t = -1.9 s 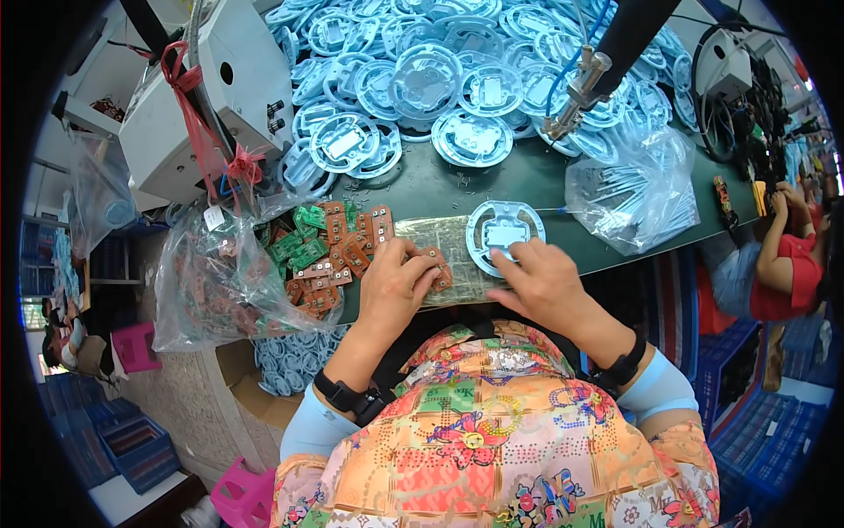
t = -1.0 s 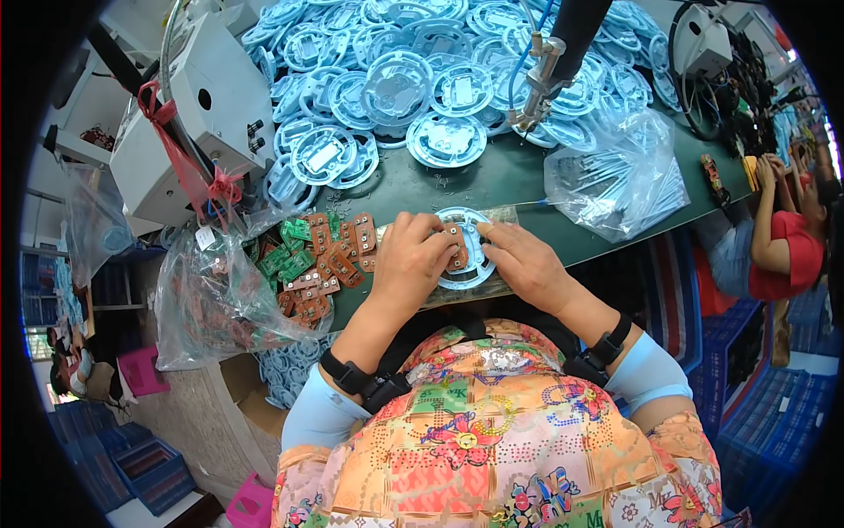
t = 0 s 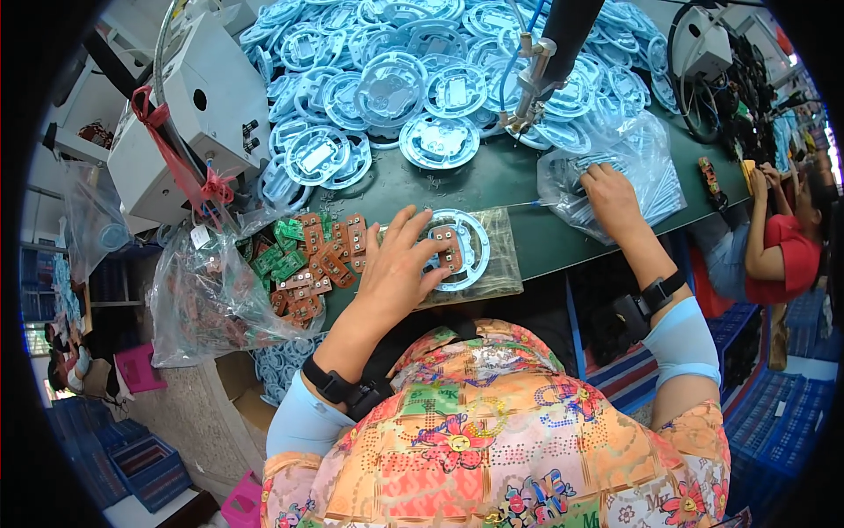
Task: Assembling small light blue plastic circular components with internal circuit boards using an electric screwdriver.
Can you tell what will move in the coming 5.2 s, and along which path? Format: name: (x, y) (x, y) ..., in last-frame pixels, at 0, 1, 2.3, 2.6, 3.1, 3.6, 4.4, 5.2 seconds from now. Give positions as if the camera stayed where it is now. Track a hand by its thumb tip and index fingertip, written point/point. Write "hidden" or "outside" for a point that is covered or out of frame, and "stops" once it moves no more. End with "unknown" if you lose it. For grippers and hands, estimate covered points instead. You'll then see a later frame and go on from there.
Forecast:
thin light blue plastic rod: hidden (532, 202) (510, 252) (526, 244) (524, 242) (516, 247) stops
black electric screwdriver: (567, 29) (567, 29) (567, 29) (567, 29) (567, 29) (577, 4) (513, 42) (467, 33)
left hand: (441, 273)/(444, 245) (461, 294)/(444, 242) (463, 288)/(441, 246) (464, 287)/(442, 244) (465, 289)/(446, 243) (465, 292)/(444, 247) (460, 268)/(444, 248) (460, 266)/(452, 245)
right hand: (593, 189)/(588, 184) (550, 222)/(543, 208) (499, 257)/(493, 248) (504, 252)/(500, 241) (501, 249)/(499, 242) (564, 44)/(567, 13) (500, 56)/(483, 5) (448, 52)/(450, 9)

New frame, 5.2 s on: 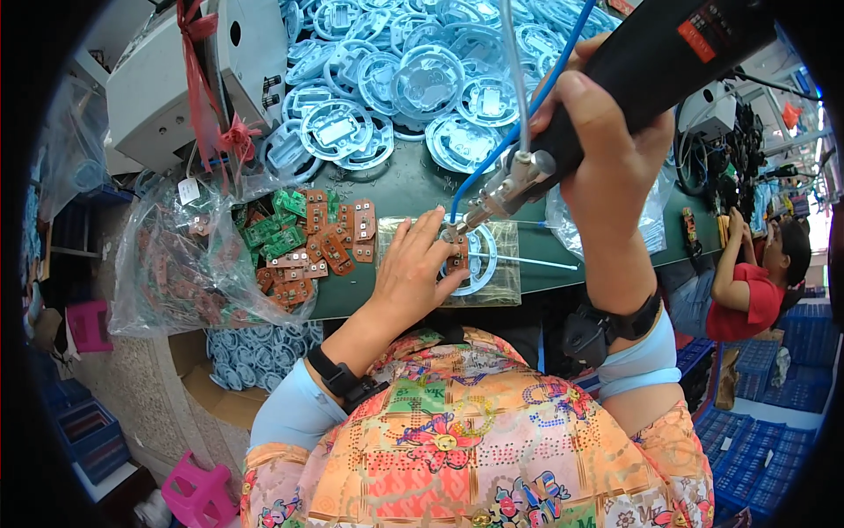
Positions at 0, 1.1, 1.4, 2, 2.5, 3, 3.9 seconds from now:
black electric screwdriver: (626, 86) (666, 123) (661, 123) (649, 125) (647, 112) (643, 132) (670, 149)
left hand: (461, 272)/(457, 250) (468, 258)/(465, 234) (469, 258)/(462, 237) (462, 269)/(452, 241) (443, 276)/(447, 245) (443, 276)/(447, 249) (441, 269)/(449, 251)
right hand: (571, 80)/(573, 41) (625, 115)/(621, 61) (626, 120)/(616, 61) (577, 138)/(587, 86) (600, 106)/(590, 39) (605, 130)/(605, 63) (625, 164)/(623, 83)

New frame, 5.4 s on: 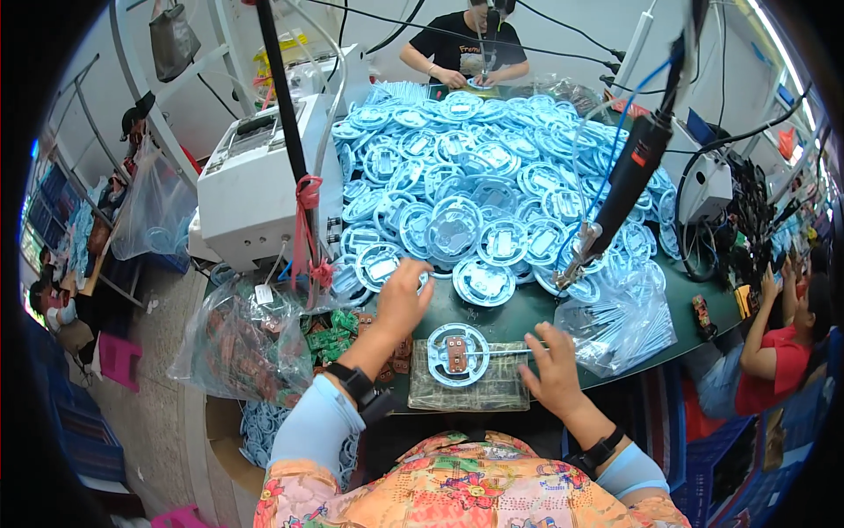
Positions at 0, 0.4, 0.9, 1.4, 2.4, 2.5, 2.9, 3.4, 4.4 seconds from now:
light blue plastic wheel housing: (456, 355) (456, 355) (456, 355) (458, 356) (459, 364) (460, 364) (460, 364) (461, 365) (465, 376)
black electric screwdriver: (628, 185) (628, 185) (628, 185) (628, 185) (628, 185) (628, 185) (628, 185) (628, 185) (530, 230)
light blue plastic wheel cover: (454, 228) (447, 233) (472, 370) (460, 353) (459, 363) (460, 363) (460, 363) (461, 364) (464, 374)
left hand: (431, 284)/(427, 272) (431, 239)/(433, 226) (440, 365)/(447, 361) (437, 360)/(435, 347) (437, 368)/(448, 353) (439, 368)/(449, 353) (439, 370)/(449, 354) (447, 362)/(446, 358) (452, 396)/(442, 353)
right hand: (527, 367)/(531, 339) (520, 374)/(527, 347) (468, 413)/(466, 334) (461, 400)/(455, 324) (461, 407)/(445, 337) (461, 406)/(447, 338) (456, 407)/(448, 339) (453, 404)/(448, 342) (506, 218)/(514, 181)

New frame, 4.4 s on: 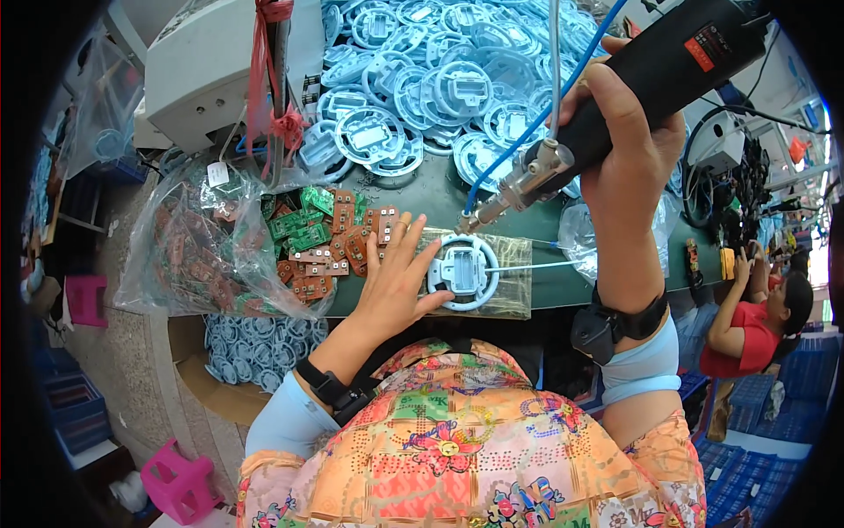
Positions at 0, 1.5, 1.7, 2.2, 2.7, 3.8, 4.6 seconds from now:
thin light blue plastic rod: (531, 267) (531, 267) (531, 267) (544, 264) (550, 268) (568, 266) (568, 266)
black electric screwdriver: (636, 95) (521, 106) (687, 142) (661, 147) (695, 188) (711, 172) (694, 176)
left hand: (444, 296)/(437, 243) (444, 300)/(433, 245) (439, 300)/(430, 242) (463, 304)/(473, 231) (466, 300)/(467, 223) (463, 300)/(468, 236) (466, 272)/(472, 266)
right hand: (601, 72)/(601, 40) (441, 126)/(472, 76) (668, 100)/(641, 97) (612, 113)/(631, 106) (677, 121)/(681, 110) (701, 129)/(689, 113) (684, 136)/(673, 104)

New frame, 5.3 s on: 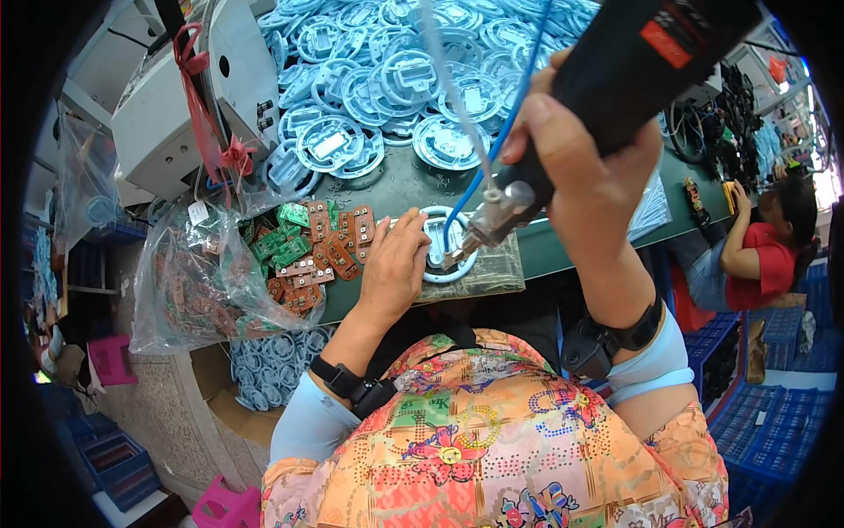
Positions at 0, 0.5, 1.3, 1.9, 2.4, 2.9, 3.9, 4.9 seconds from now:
light blue plastic wheel housing: (442, 244) (441, 244) (431, 255) (442, 245) (440, 245) (436, 246) (401, 228) hidden
thin light blue plastic rod: (533, 222) (533, 222) (528, 241) (525, 254) (523, 281) (518, 225) (373, 163) hidden
black electric screwdriver: (609, 92) (596, 104) (563, 112) (623, 83) (594, 92) (612, 60) (602, 24) (602, 24)
light blue plastic wheel cover: (442, 243) (441, 243) (431, 254) (442, 244) (440, 244) (436, 245) (403, 225) hidden
left hand: (423, 248)/(423, 240) (387, 242)/(374, 222) (451, 284)/(432, 226) (467, 276)/(477, 246) (466, 276)/(476, 255) (437, 272)/(423, 218) (370, 226)/(409, 246) (329, 190)/(332, 173)
right hand: (535, 95)/(547, 54) (557, 72)/(533, 45) (465, 149)/(478, 82) (586, 45)/(593, 34) (541, 90)/(553, 67) (607, 38)/(634, 17) (449, 235)/(458, 222) (459, 152)/(454, 163)

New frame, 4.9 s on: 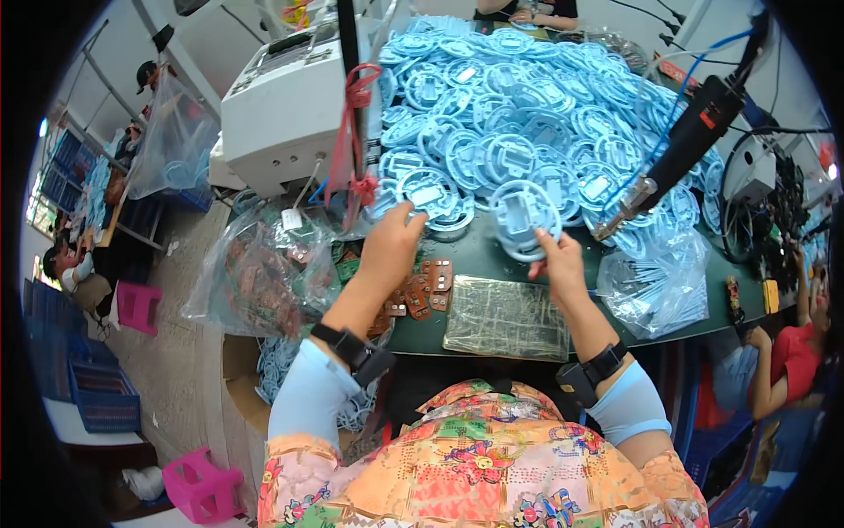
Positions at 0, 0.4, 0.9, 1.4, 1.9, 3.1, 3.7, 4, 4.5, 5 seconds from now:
light blue plastic wheel housing: (427, 194) (456, 243) (486, 295) (501, 301) (533, 305) (518, 312) stops
light blue plastic wheel shell: (525, 219) (526, 275) (483, 226) stops
light blue plastic wheel cover: hidden (513, 274) (532, 261) stops
brown circuit board: hidden hidden hidden (418, 302) (471, 315) (480, 314) (511, 314) (512, 314) (502, 313) (505, 311)
left hand: (419, 233)/(425, 220) (423, 254)/(424, 244) (453, 331)/(465, 317) (418, 322)/(422, 283) (466, 333)/(467, 305) (473, 313)/(478, 304) (507, 317)/(515, 308) (510, 318)/(517, 309) (492, 327)/(502, 309) (495, 320)/(499, 306)
right hand: (539, 228)/(532, 237) (542, 297)/(547, 276) (533, 260)/(550, 217) (517, 344)/(510, 316) (546, 340)/(541, 319) (538, 343)/(534, 325) (537, 347)/(532, 327) (537, 347)/(531, 326) (634, 288)/(634, 282) (643, 279)/(641, 278)

